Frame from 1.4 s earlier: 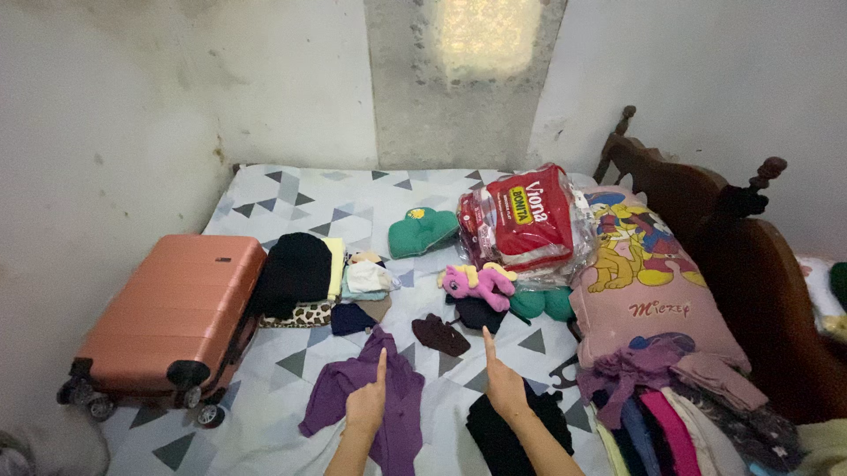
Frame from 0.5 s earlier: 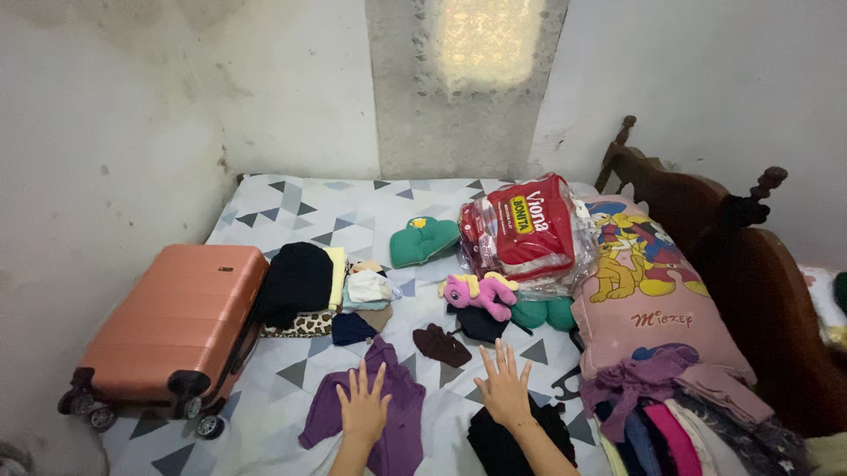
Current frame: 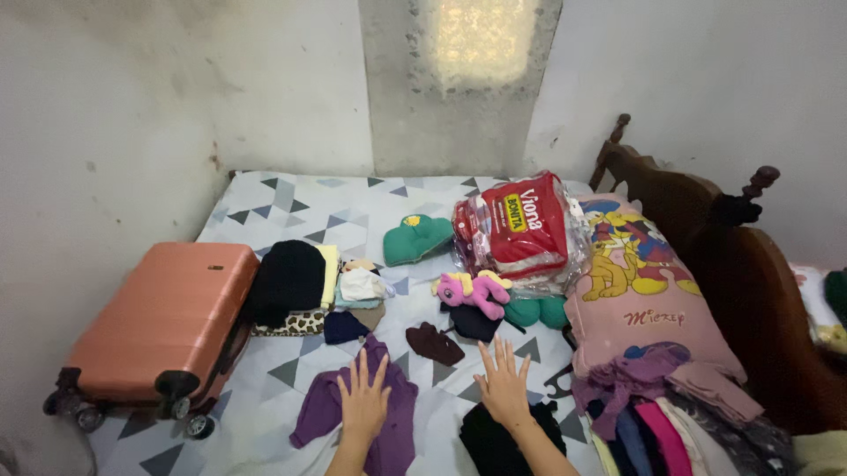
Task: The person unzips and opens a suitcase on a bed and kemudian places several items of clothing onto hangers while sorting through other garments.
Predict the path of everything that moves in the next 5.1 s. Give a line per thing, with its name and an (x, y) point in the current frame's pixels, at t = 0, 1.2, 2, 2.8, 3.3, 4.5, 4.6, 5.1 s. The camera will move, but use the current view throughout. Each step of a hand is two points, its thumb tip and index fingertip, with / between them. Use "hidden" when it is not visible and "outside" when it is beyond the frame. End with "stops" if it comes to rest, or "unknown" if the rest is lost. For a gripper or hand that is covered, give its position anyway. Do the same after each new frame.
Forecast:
salmon pink hard-shell suitcase: (164, 323) (164, 323) (161, 310) (186, 308) (183, 326) (272, 452) (270, 448) (270, 427)
left hand: (389, 388)/(385, 355) (244, 436)/(222, 414) (220, 386)/(250, 382) (228, 391)/(253, 396) (209, 436)/(231, 424) outside outside outside
right hand: (476, 376)/(482, 342) (345, 371)/(346, 357) (257, 351)/(264, 355) (266, 347)/(264, 351) (241, 401)/(236, 406) (357, 473)/outside (357, 460)/(350, 474) (343, 473)/(346, 475)

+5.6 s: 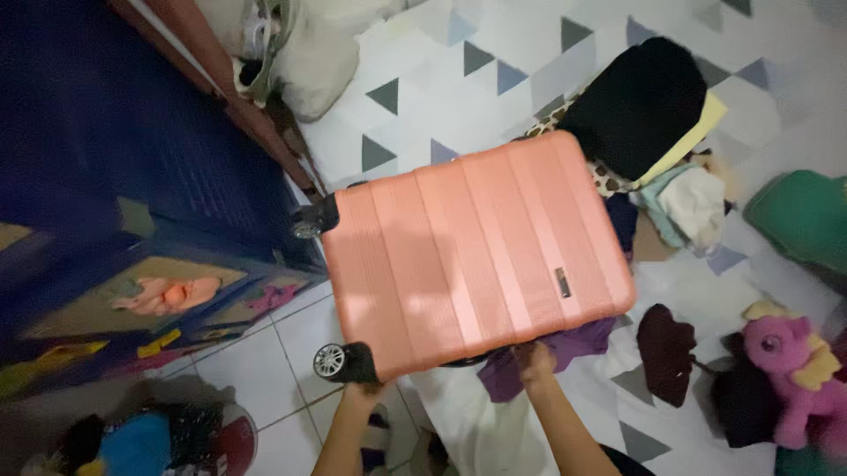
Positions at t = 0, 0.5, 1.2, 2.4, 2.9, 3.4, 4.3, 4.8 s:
salmon pink hard-shell suitcase: (474, 259) (466, 279) (453, 296) (458, 208) (442, 224) stops
left hand: (360, 341)/(380, 333) (365, 384)/(384, 384) (282, 297)/(306, 290) (375, 203)/(374, 203) (408, 295)/(419, 266) (467, 320)/(465, 309) (459, 303)/(457, 294) (334, 317)/(335, 316)
right hand: (533, 325)/(525, 324) (508, 348)/(483, 342) (499, 280)/(478, 290) (466, 218)/(483, 194) (509, 313)/(509, 280) (471, 320)/(471, 313) (480, 331)/(493, 328) (463, 358)/(488, 366)

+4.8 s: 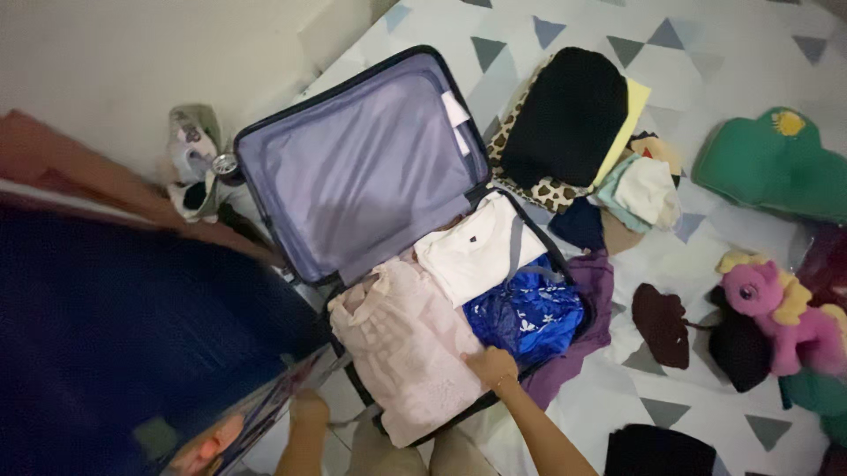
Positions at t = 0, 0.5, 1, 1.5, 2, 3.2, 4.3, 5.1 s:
pale pink patterned blouse: (404, 346) (403, 345) (461, 431) (509, 472) outside outside (596, 399) (640, 431)
black plastic hanger: hidden outside outside outside outside outside outside (636, 413)
left hand: (334, 367)/(334, 366) (428, 413)/(408, 360) outside outside/(433, 403) outside outside (616, 464)/(616, 434) (593, 451)/(591, 435)
right hand: (463, 359)/(488, 357) (442, 371)/(438, 368) (470, 411)/(481, 393) outside outside outside outside (698, 467)/(693, 453)

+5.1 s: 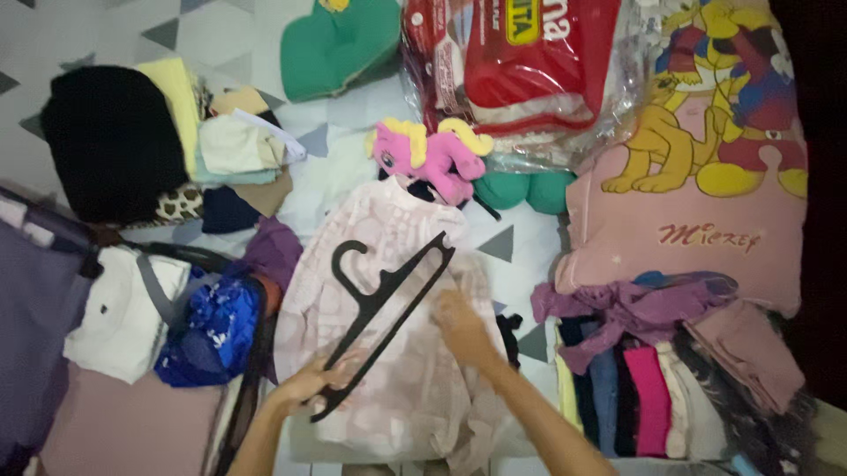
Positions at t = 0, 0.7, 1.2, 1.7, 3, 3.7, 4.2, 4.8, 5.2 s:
pale pink patterned blouse: (390, 324) (386, 324) (400, 358) (427, 389) (435, 412) (516, 409) (542, 377) (483, 384) (499, 379)
black plastic hanger: (384, 311) (346, 256) (398, 295) (447, 368) (406, 373) (462, 357) (472, 408) (539, 399) (559, 446)
left hand: (348, 379)/(358, 362) (297, 311)/(306, 306) (325, 337)/(325, 341) (365, 412)/(374, 388) (349, 417)/(360, 395) (407, 394)/(426, 377) (410, 395)/(427, 386) (447, 450)/(443, 441) (487, 364)/(474, 348)
right hand: (446, 313)/(441, 304) (432, 282)/(436, 270) (482, 312)/(488, 306) (556, 326)/(557, 312) (513, 317)/(526, 299) (487, 407)/(498, 379) (515, 424)/(522, 407) (564, 444)/(563, 418) outside/(584, 467)

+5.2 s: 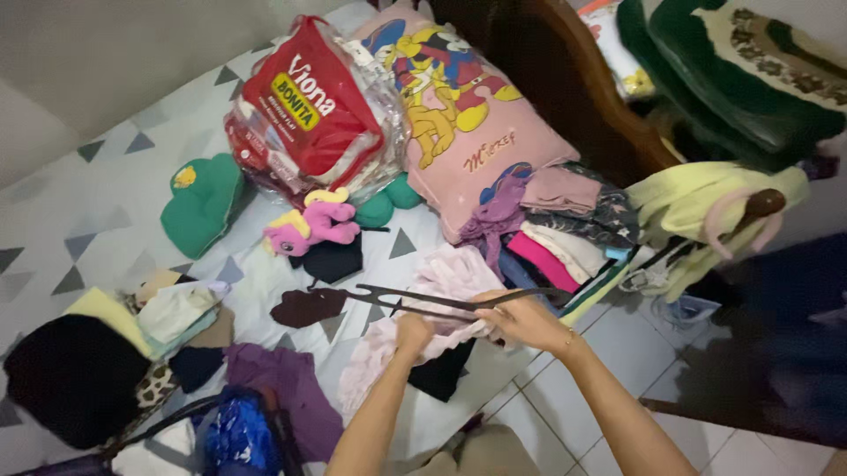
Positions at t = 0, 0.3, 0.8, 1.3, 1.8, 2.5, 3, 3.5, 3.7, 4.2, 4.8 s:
pale pink patterned blouse: (430, 311) (450, 298) (422, 311) (420, 327) (426, 329) (426, 341) (393, 311) (368, 334) (379, 325) (363, 360) (343, 351)
black plastic hanger: (453, 300) (457, 311) (420, 298) (436, 327) (437, 319) (428, 316) (365, 317) (347, 325) (341, 318) (341, 323) (352, 309)
left hand: (436, 320)/(423, 318) (398, 303)/(396, 300) (349, 287)/(352, 277) (352, 287)/(351, 278) (369, 271)/(369, 264) (380, 315)/(368, 320) (327, 334)/(307, 352) (305, 356)/(284, 370) (309, 360)/(286, 382) (272, 341)/(261, 357) (286, 321)/(277, 341)
right hand: (481, 313)/(476, 302) (490, 317)/(491, 315) (466, 317)/(464, 310) (462, 344)/(452, 327) (461, 345)/(469, 342) (487, 298)/(481, 279) (471, 283)/(471, 266) (447, 239)/(454, 236) (445, 208)/(458, 206) (400, 290)/(409, 284) (393, 316)/(382, 286)

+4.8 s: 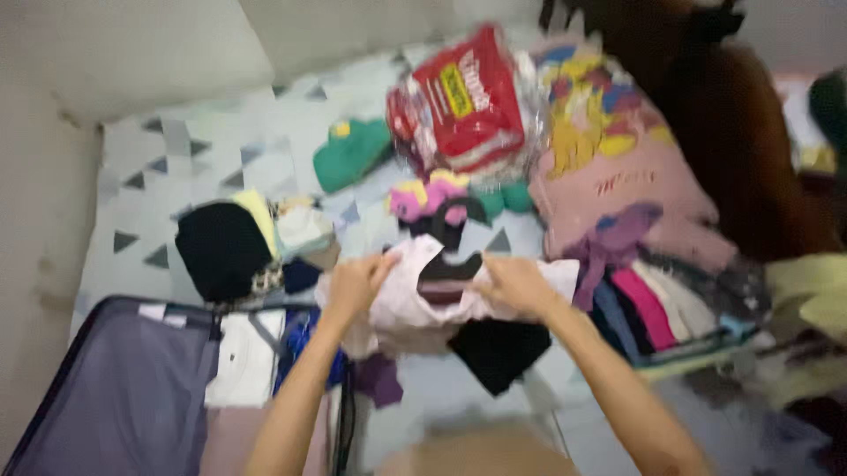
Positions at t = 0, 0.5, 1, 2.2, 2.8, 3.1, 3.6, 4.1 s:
pale pink patterned blouse: (430, 304) (492, 295) (420, 288) (487, 309) (450, 312) (440, 314) (422, 302) (364, 281)
black plastic hanger: (450, 271) (513, 239) (497, 229) (462, 269) (504, 266) (492, 260) (428, 232) (421, 219)
dusty pink folded garment: (245, 443) (245, 443) (245, 443) (245, 443) (245, 443) (245, 443) (245, 443) (159, 468)
left hand: (395, 259)/(380, 273) (379, 315)/(383, 306) (355, 227)/(348, 189) (424, 293)/(425, 280) (443, 309)/(445, 279) (393, 325)/(383, 301) (332, 394)/(310, 385) (249, 473)/outside
right hand: (482, 292)/(481, 262) (559, 231)/(564, 232) (516, 251)/(531, 236) (602, 244)/(608, 228) (514, 285)/(514, 274) (503, 277)/(505, 267) (442, 241)/(438, 232) (289, 392)/(290, 385)

